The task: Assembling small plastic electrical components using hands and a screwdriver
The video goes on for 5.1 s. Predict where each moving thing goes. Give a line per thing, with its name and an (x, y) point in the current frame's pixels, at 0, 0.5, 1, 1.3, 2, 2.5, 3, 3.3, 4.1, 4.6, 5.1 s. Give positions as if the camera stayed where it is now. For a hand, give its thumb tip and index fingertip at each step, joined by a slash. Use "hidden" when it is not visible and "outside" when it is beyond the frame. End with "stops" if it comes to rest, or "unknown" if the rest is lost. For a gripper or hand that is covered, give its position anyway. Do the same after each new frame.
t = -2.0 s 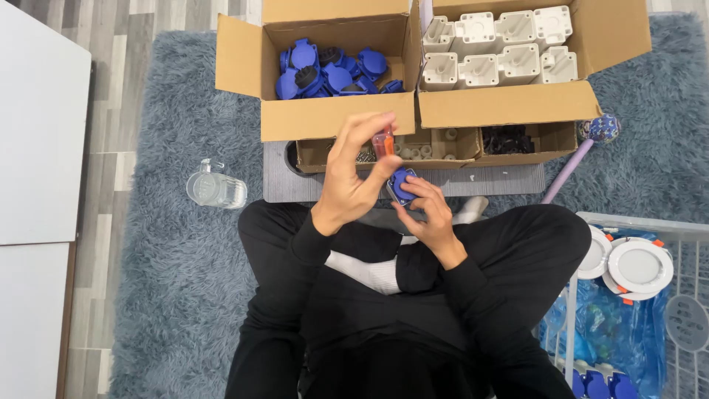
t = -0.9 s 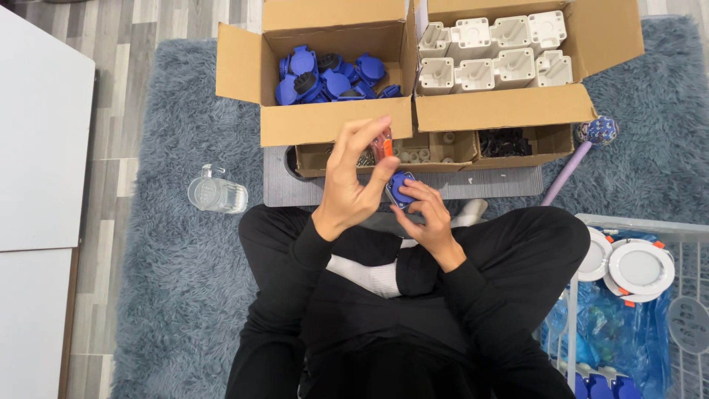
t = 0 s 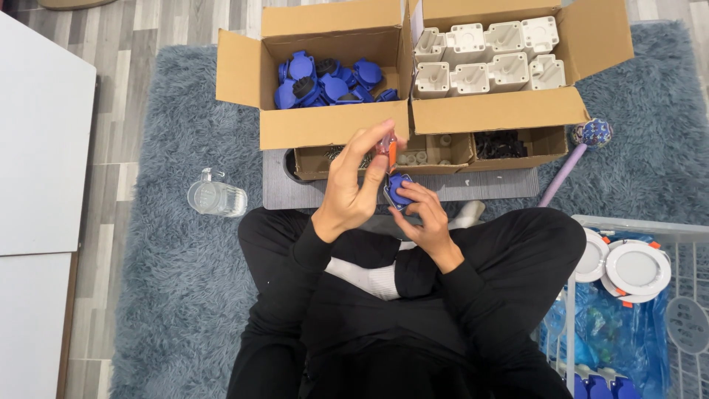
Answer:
orange-handled screwdriver: (389, 151) (384, 151) (382, 150) (383, 151) (386, 154) (386, 154) (388, 154) (389, 150) (396, 310) (413, 338) (399, 334)
assembled white socket with blue lid: (400, 191) (399, 191) (399, 190) (399, 190) (399, 190) (399, 189) (399, 189) (400, 190) (396, 189) (401, 188) (402, 239)
left hand: (385, 158)/(391, 121) (387, 156)/(387, 118) (393, 160)/(388, 117) (391, 156)/(390, 115) (388, 159)/(392, 119) (383, 154)/(391, 121) (385, 155)/(393, 120) (398, 161)/(391, 114) (389, 326)/(418, 292) (418, 341)/(430, 320) (369, 233)/(395, 234)
right hand: (390, 205)/(408, 214) (390, 205)/(408, 214) (390, 205)/(407, 214) (390, 205)/(408, 214) (390, 205)/(407, 214) (390, 204)/(407, 215) (390, 204)/(406, 216) (390, 204)/(406, 217) (393, 208)/(409, 201) (393, 202)/(417, 175) (400, 258)/(420, 214)

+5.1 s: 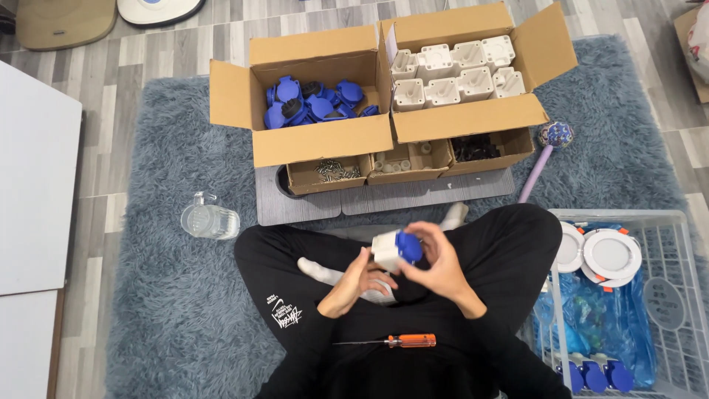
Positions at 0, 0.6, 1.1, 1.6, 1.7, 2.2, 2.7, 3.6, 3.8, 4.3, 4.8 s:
assembled white socket with blue lid: (395, 249) (390, 264) (394, 263) (395, 265) (396, 264) (397, 265) (398, 264) (395, 268) (403, 273) (411, 269) (636, 268)
left hand: (363, 247)/(387, 246) (390, 279)/(386, 247) (389, 267)/(386, 240) (395, 283)/(390, 251) (398, 287)/(394, 255) (379, 256)/(393, 247) (401, 286)/(393, 251) (401, 281)/(394, 256) (413, 290)/(407, 268) (413, 290)/(410, 251) (407, 275)/(407, 254)
right hand: (395, 268)/(410, 224) (396, 275)/(401, 239) (398, 283)/(399, 244) (400, 268)/(400, 238) (406, 256)/(399, 239) (394, 280)/(398, 250) (406, 269)/(400, 243) (400, 273)/(399, 242) (410, 257)/(398, 244) (405, 282)/(410, 244) (623, 277)/(655, 253)

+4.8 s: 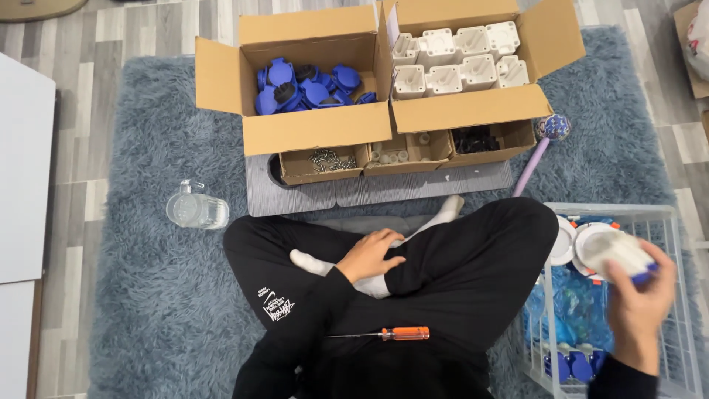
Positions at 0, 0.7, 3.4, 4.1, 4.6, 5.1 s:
assembled white socket with blue lid: (624, 258) (648, 349) (595, 346) stops
blue socket lid with black insert: (346, 78) hidden hidden (255, 142) (276, 248) (343, 210)
right hand: (611, 267)/(644, 245) (625, 354)/(651, 341) (375, 233)/(370, 236) (338, 201)/(338, 199) (328, 156)/(328, 148) (461, 148)/(467, 156)

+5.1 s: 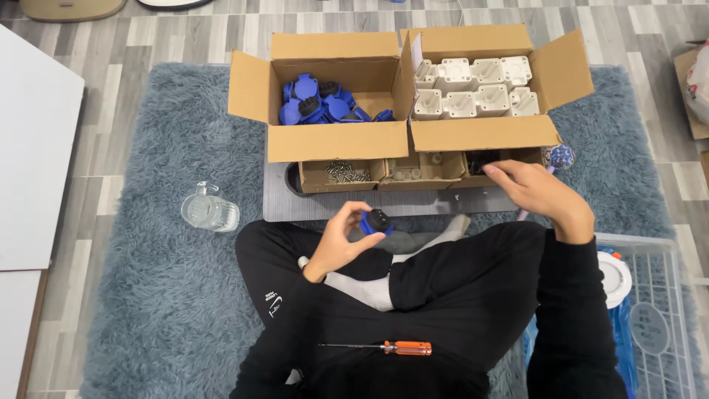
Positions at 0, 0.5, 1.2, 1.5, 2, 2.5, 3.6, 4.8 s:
blue socket lid with black insert: (376, 223) (386, 213) (381, 206) (383, 203) (400, 189) (400, 189) (400, 189) (401, 202)
thin black gasket: hidden hidden hidden hidden (449, 196) (400, 221) (397, 211) (394, 215)
left hand: (383, 238)/(372, 211) (399, 231)/(374, 219) (395, 223)/(373, 219) (392, 222)/(372, 220) (391, 222)/(377, 213) (388, 219)/(391, 218) (386, 218)/(391, 217) (399, 228)/(384, 212)
right hand: (488, 169)/(490, 176) (467, 152)/(481, 159) (492, 171)/(499, 162) (493, 164)/(494, 159) (459, 200)/(462, 194) (409, 221)/(412, 205) (407, 216)/(404, 216) (407, 221)/(403, 221)

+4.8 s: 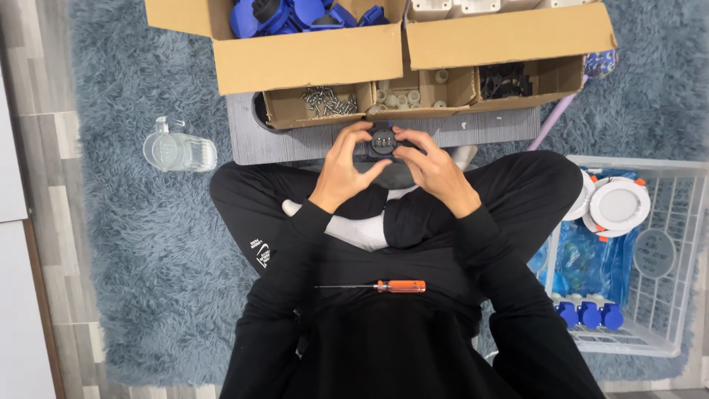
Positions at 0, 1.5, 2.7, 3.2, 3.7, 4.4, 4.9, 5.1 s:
blue socket lid with black insert: (382, 143) (379, 196) (354, 197) (358, 187) (361, 190) (402, 261) (411, 256) (410, 251)
thin black gasket: (382, 143) (383, 177) (368, 173) (369, 167) (365, 169) hidden hidden hidden
white socket housing: (431, 8) (431, 8) outside outside (626, 124) (408, 231) (426, 250) (425, 245)
left hand: (388, 158)/(370, 139) (389, 190)/(376, 159) (353, 164)/(350, 169) (353, 166)/(351, 164) (353, 163)/(352, 157) (394, 234)/(387, 197) (401, 235)/(402, 206) (400, 232)/(401, 202)
right hand: (399, 150)/(394, 150) (399, 167)/(396, 162) outside outside (669, 60)/(602, 31) (380, 229)/(385, 188) (389, 224)/(393, 191) (388, 220)/(394, 188)

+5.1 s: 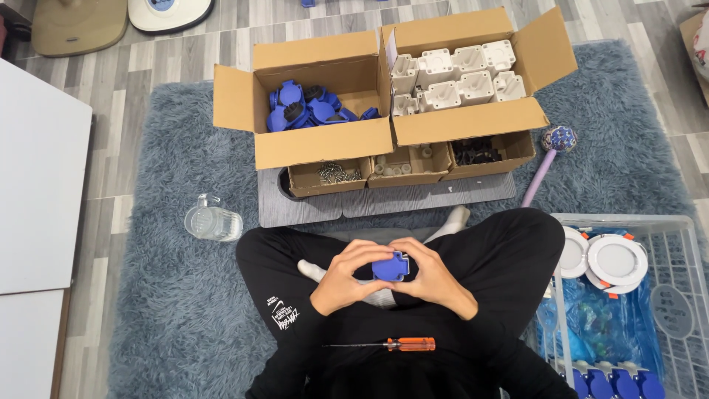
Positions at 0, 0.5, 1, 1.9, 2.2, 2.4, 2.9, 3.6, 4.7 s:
blue socket lid with black insert: (390, 267) (378, 263) (345, 262) (353, 265) (352, 264) (349, 263) (344, 260) (343, 261) (382, 275)
white socket housing: (402, 265) (384, 257) (362, 259) (368, 260) (368, 259) (366, 258) (360, 255) (358, 255) (378, 259)
small white cable gland: hidden hidden hidden hidden hidden (401, 163) (374, 252) (368, 255) hidden
left hand: (394, 284)/(392, 256) (385, 275)/(378, 242) (357, 256)/(356, 236) (365, 258)/(364, 244) (362, 257)/(363, 245) (359, 254)/(362, 243) (351, 249)/(357, 239) (354, 252)/(356, 240) (400, 277)/(381, 248)
right hand: (387, 283)/(389, 252) (375, 276)/(378, 248) (369, 234)/(370, 198) (376, 155)/(393, 161) (389, 164)/(398, 153) (402, 167)/(395, 161) (375, 258)/(377, 247) (372, 260)/(366, 255) (392, 241)/(389, 258)

